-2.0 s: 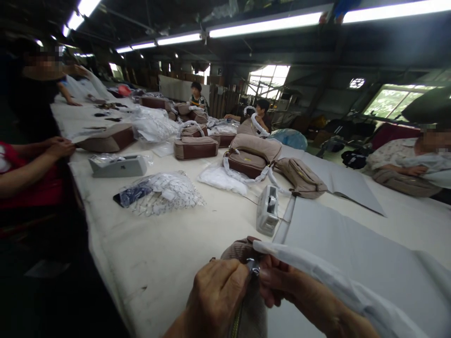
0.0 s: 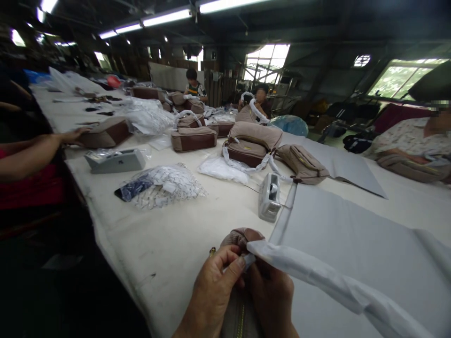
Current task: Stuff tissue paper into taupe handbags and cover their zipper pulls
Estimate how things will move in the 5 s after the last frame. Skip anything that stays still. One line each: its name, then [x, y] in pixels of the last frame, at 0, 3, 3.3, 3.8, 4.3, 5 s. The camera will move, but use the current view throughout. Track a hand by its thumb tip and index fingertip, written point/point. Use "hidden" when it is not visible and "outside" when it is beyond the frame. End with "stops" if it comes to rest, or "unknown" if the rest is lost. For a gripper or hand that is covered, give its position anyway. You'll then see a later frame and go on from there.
taupe handbag with wrapped strap: [241, 291] [236, 270] [239, 291] [230, 300] [230, 299] [224, 297]
small white zipper pull sleeve: hidden [182, 213] [226, 271] [222, 250] [240, 253] [237, 246]
left hand: [245, 257]/[240, 279] [186, 203]/[183, 204] [230, 261]/[230, 263] [221, 251]/[225, 247] [235, 257]/[242, 251] [242, 248]/[243, 250]
right hand: [248, 258]/[246, 253] [277, 250]/[273, 244] [255, 254]/[251, 255] [251, 256]/[244, 257] [251, 255]/[243, 255] [249, 249]/[245, 259]

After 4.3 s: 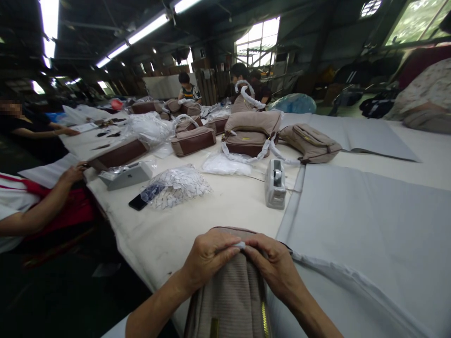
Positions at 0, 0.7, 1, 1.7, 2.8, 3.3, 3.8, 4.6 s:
taupe handbag with wrapped strap: [231, 291] [226, 289] [224, 292] [224, 288] [238, 264] [241, 254] [239, 259] [221, 281]
small white zipper pull sleeve: [240, 245] [237, 238] [235, 236] [239, 244] [233, 251] [232, 251] [233, 250] [232, 247]
left hand: [235, 250]/[241, 242] [241, 240]/[243, 241] [239, 240]/[244, 241] [232, 245]/[241, 247] [230, 249]/[232, 256] [230, 248]/[232, 255] [231, 248]/[232, 254] [226, 256]/[231, 251]
right hand: [250, 246]/[243, 246] [249, 240]/[248, 250] [243, 240]/[245, 247] [248, 238]/[242, 232] [264, 220]/[261, 214] [282, 184]/[282, 188] [281, 199]/[281, 203] [238, 248]/[242, 252]

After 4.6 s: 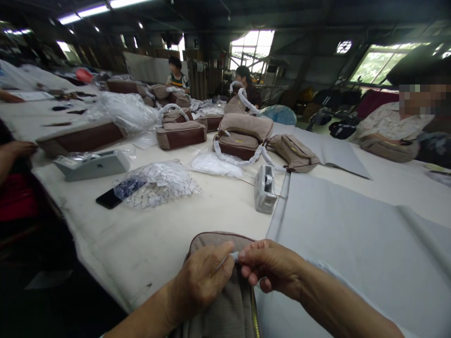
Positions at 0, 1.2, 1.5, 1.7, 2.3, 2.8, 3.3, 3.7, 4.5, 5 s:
taupe handbag with wrapped strap: [222, 296] [226, 322] [224, 329] [223, 335] outside outside outside outside outside [211, 329]
small white zipper pull sleeve: [233, 256] [237, 263] [234, 266] [228, 265] [230, 270] [224, 268] [207, 268] [206, 262] [207, 262] [214, 252]
left hand: [228, 267]/[232, 261] [230, 263]/[230, 272] [229, 264]/[230, 271] [232, 267]/[231, 274] [227, 270]/[224, 275] [225, 264]/[217, 279] [213, 257]/[213, 277] [212, 252]/[208, 272] [216, 251]/[208, 273] [225, 253]/[215, 261]
right hand: [239, 258]/[244, 262] [235, 273]/[248, 259] [231, 269]/[243, 260] [229, 274]/[241, 262] [224, 275]/[231, 259] [224, 275]/[222, 261] [220, 272]/[216, 276] [219, 263]/[216, 267] [216, 258]/[215, 256] [238, 283]/[232, 268]

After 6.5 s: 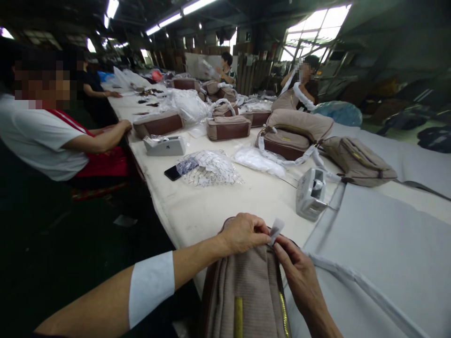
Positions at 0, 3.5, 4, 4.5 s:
taupe handbag with wrapped strap: [245, 286] [239, 132] stops
taupe handbag with wrapped strap: [357, 161] [357, 161] [357, 161] [391, 175]
taupe handbag with wrapped strap: [300, 125] [308, 114] [296, 122] [296, 122]
left hand: [270, 240]/[270, 239] [288, 106]/[282, 108] [272, 149]/[268, 149] [294, 165]/[283, 157]

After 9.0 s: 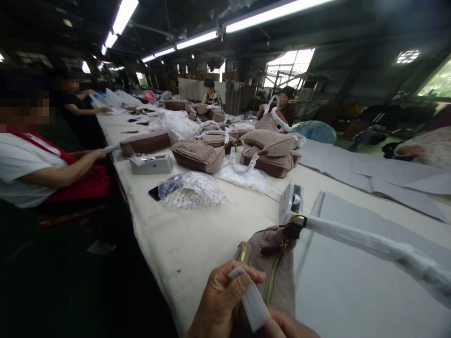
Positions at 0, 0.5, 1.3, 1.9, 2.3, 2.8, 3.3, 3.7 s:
taupe handbag with wrapped strap: [264, 277] [269, 276] [276, 274] [280, 275] [282, 277] [285, 277] stops
small white zipper pull sleeve: [250, 297] [238, 256] [259, 261] [261, 259] [263, 259] [262, 258] [252, 261] [255, 266]
left hand: [248, 275]/[254, 281] [244, 259]/[241, 266] [262, 261]/[262, 269] [266, 259]/[265, 268] [268, 259]/[265, 270] [276, 258]/[274, 259] [262, 261]/[257, 258] [263, 261]/[259, 259]

